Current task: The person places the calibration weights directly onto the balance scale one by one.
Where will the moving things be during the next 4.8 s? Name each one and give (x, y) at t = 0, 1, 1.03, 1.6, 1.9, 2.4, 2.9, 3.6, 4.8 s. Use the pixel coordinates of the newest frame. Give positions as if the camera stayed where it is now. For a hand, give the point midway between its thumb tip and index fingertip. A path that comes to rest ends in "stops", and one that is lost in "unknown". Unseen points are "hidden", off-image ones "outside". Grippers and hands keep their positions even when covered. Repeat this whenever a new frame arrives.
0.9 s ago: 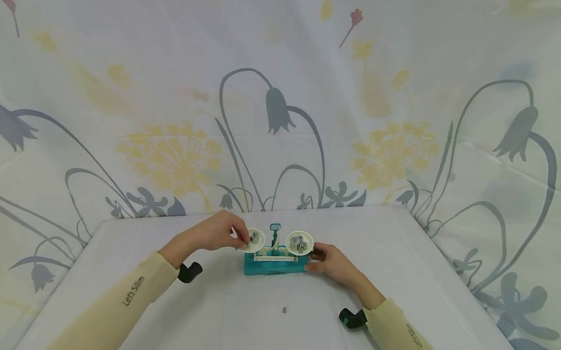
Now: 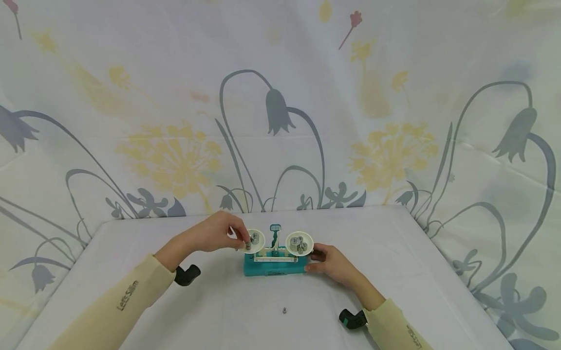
tiny silver calibration weight: (284, 310) (284, 310) (284, 310) (284, 310) (284, 310) (284, 310) (284, 310) (285, 312) (276, 289)
left hand: (249, 244) (268, 271) (268, 271) (283, 287) (287, 296) (289, 307) (291, 311) (289, 310) (279, 289)

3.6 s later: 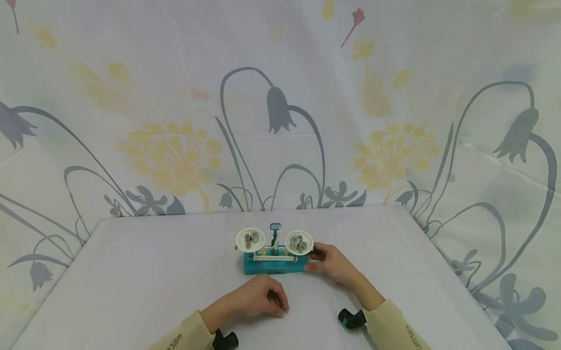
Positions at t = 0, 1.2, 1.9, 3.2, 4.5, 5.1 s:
tiny silver calibration weight: (285, 311) (276, 288) (270, 269) (257, 244) stops
left hand: (288, 309) (278, 288) (271, 268) (261, 244) stops

